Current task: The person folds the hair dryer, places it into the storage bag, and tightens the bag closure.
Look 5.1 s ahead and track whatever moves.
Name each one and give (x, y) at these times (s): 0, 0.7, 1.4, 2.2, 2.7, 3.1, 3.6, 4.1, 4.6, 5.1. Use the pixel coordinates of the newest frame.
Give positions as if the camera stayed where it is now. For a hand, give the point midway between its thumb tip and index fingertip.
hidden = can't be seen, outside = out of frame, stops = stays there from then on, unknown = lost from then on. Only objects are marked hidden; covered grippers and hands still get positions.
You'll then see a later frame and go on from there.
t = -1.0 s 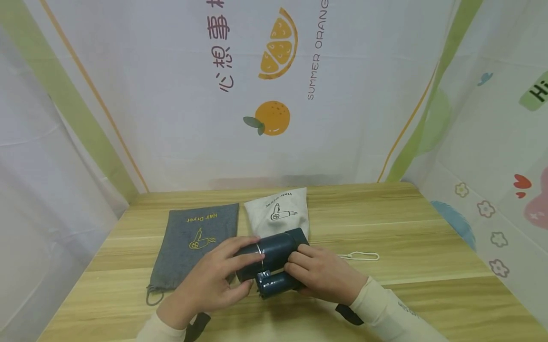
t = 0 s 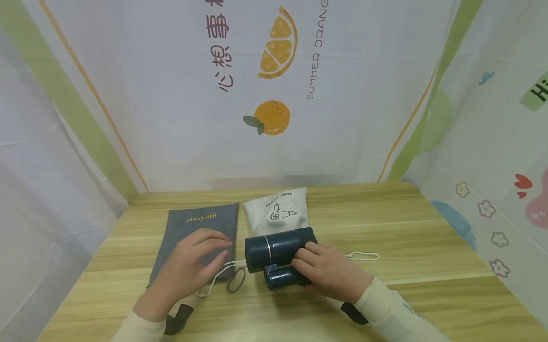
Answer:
left hand: (225, 252) (191, 270) (186, 269) (177, 243) (173, 228) (167, 220) (167, 217) (183, 232) (187, 236) (190, 237)

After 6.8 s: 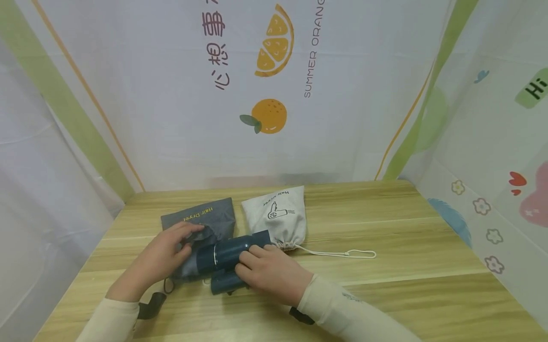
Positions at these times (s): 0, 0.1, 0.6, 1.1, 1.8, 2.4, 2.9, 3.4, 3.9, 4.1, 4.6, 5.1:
dark blue folding hair dryer: (233, 260) (232, 259) (231, 254) (227, 248) (225, 242) (222, 241) (219, 241) (218, 248) (223, 256) (223, 257) (223, 257) (222, 261)
dark gray drawstring storage bag: (197, 236) (197, 236) (196, 233) (192, 230) (189, 228) (183, 231) (180, 231) (184, 232) (184, 233) (184, 234) (185, 231) (193, 226)
left hand: (192, 237) (193, 238) (197, 239) (199, 238) (201, 236) (203, 236) (203, 236) (208, 243) (213, 260) stops
right hand: (240, 275) (239, 275) (235, 272) (228, 267) (225, 258) (219, 259) (216, 261) (219, 254) (219, 231) (216, 234) (216, 238) (215, 238)

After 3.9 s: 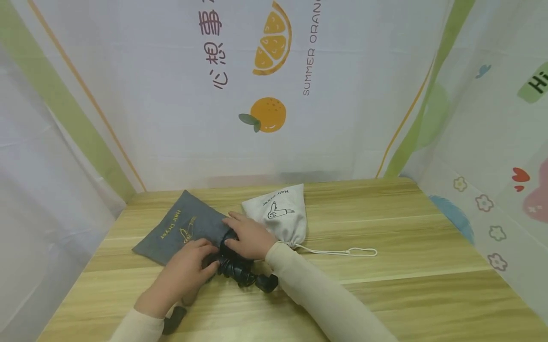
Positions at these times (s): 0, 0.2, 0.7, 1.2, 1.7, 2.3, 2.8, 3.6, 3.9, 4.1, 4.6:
dark blue folding hair dryer: (223, 256) (223, 256) (223, 257) (222, 261) (219, 264) (215, 263) (213, 263) (219, 256) stops
dark gray drawstring storage bag: (184, 233) (184, 233) (185, 231) (193, 226) (205, 220) (216, 218) stops
left hand: (214, 259) (213, 260) (213, 259) (211, 258) (208, 254) (204, 250) (203, 249) (201, 252) (202, 253) (202, 254) (200, 273)
right hand: (219, 231) (216, 234) (216, 237) (215, 238) (216, 240) (216, 239) (217, 240) (225, 244) (225, 250) (226, 254) (227, 256)

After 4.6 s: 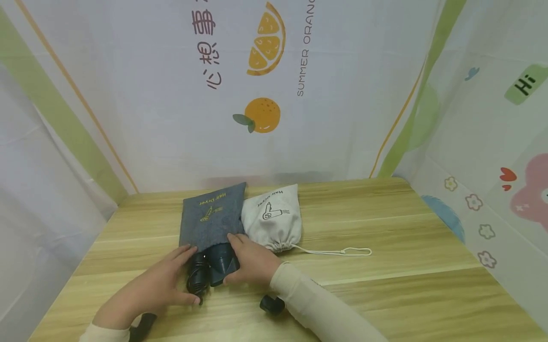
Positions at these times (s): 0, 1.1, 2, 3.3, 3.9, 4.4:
left hand: (194, 275) (193, 273) (192, 265) (202, 254) (209, 230) (207, 223)
right hand: (221, 257) (225, 256) (224, 249) (227, 250) (219, 264) (203, 280)

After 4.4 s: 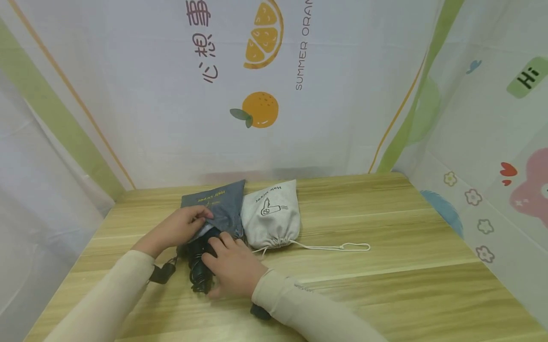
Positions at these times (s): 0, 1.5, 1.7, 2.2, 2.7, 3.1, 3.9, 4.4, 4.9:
left hand: (205, 220) (199, 231) (191, 243) (184, 242) (185, 246) (191, 266) (188, 258) (188, 254) (183, 251)
right hand: (201, 277) (215, 239) (217, 240) (217, 242) (218, 242) (220, 243) (222, 239) (226, 237) (226, 236)

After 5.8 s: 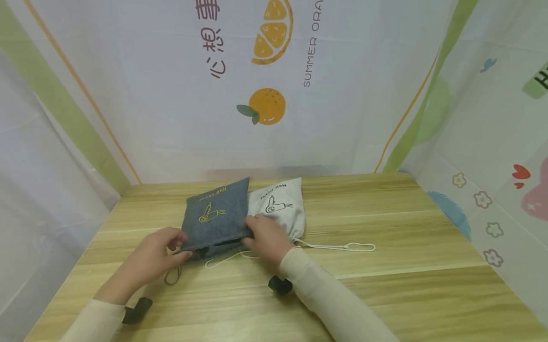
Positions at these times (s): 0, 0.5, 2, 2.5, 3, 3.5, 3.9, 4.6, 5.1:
left hand: (185, 250) (181, 249) (167, 265) (162, 263) (152, 268) (149, 271) (149, 271) (138, 266) (139, 260)
right hand: (238, 234) (240, 239) (253, 234) (263, 237) (275, 237) (274, 237) (274, 239) (280, 233) (284, 233)

